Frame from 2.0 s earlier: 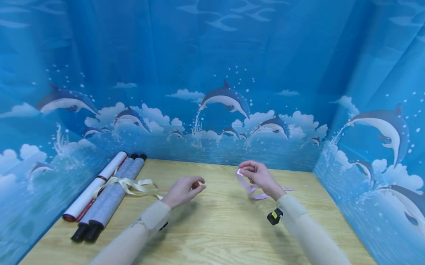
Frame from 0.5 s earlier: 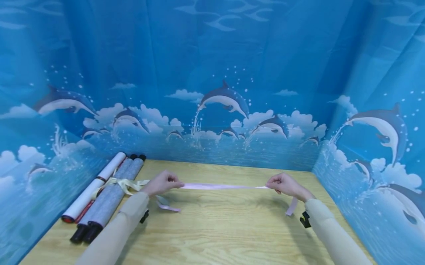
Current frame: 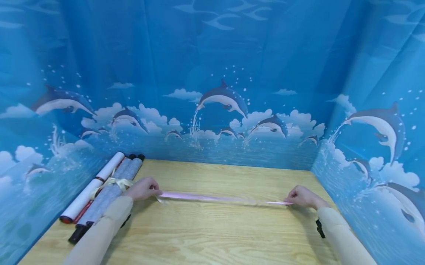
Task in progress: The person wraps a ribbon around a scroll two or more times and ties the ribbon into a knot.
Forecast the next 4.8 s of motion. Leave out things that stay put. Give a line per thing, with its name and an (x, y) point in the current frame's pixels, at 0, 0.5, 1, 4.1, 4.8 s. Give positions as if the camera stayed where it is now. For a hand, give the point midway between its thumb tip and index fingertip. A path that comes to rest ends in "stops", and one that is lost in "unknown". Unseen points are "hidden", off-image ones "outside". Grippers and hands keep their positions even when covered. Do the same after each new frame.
white scroll with red trim: (94, 187) (94, 187) (94, 187) (97, 174) (128, 177)
left hand: (159, 195) (154, 193) (154, 189) (89, 183) (121, 183)
right hand: (287, 203) (285, 196) (273, 191) (269, 186) (260, 187)

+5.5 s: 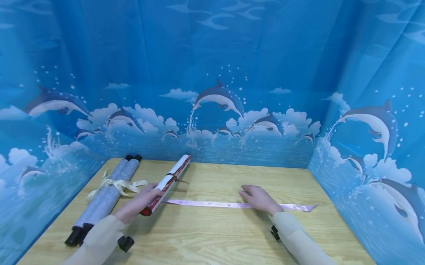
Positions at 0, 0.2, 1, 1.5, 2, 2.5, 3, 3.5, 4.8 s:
pink satin ribbon: (218, 205) (218, 205) (218, 205) (218, 205) (218, 205) (218, 205) (225, 205) (225, 196) (223, 199)
white scroll with red trim: (169, 182) (181, 185) (203, 187) (214, 193) (218, 197) (218, 198) (218, 198) (218, 194) (215, 202)
left hand: (162, 190) (173, 192) (200, 194) (214, 201) (220, 207) (217, 207) (196, 206) (196, 196) (203, 200)
right hand: (240, 190) (236, 191) (223, 188) (219, 185) (221, 190) (220, 194) (232, 206) (229, 194) (225, 201)

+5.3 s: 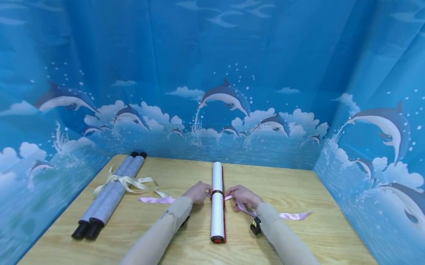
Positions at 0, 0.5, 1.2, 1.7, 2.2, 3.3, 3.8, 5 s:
pink satin ribbon: (227, 198) (226, 197) (226, 198) (226, 197) (227, 195) (208, 168) (222, 176) (227, 175)
left hand: (206, 197) (196, 194) (183, 187) (188, 174) (200, 160) (194, 148) (199, 163) (218, 171)
right hand: (228, 198) (237, 196) (255, 186) (255, 172) (245, 162) (206, 178) (221, 167) (230, 166)

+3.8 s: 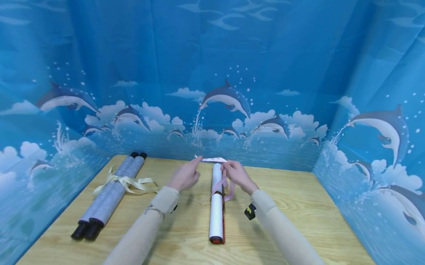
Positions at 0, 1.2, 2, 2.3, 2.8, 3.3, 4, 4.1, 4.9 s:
left hand: (199, 164) (219, 172) (217, 188) (218, 183) (217, 185) (217, 184) (218, 184) (218, 182) (189, 167)
right hand: (221, 168) (230, 167) (229, 166) (227, 167) (228, 167) (226, 166) (225, 164) (225, 165) (244, 169)

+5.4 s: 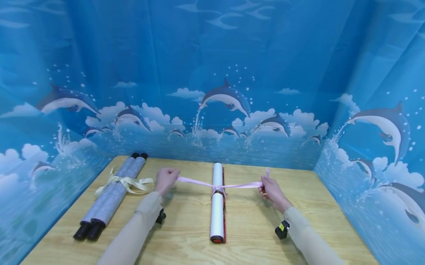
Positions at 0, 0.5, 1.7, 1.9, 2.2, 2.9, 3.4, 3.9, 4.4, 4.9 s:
left hand: (174, 175) (174, 182) (196, 183) (200, 174) (210, 173) (212, 175) (213, 176) (213, 177) (215, 175) (211, 176)
right hand: (260, 181) (266, 193) (239, 191) (244, 188) (246, 177) (229, 160) (213, 171) (220, 169) (215, 174) (217, 173)

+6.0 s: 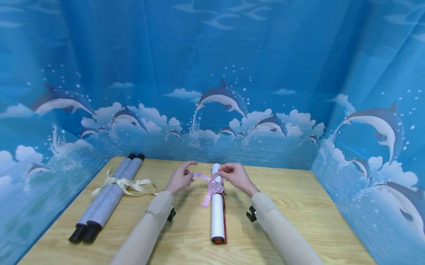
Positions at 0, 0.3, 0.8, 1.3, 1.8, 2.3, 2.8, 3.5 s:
left hand: (195, 172) (198, 178) (213, 187) (231, 196) (235, 204) (220, 188) (215, 173) (211, 174)
right hand: (217, 173) (217, 173) (217, 173) (220, 170) (219, 171) (219, 172) (216, 173) (213, 191)

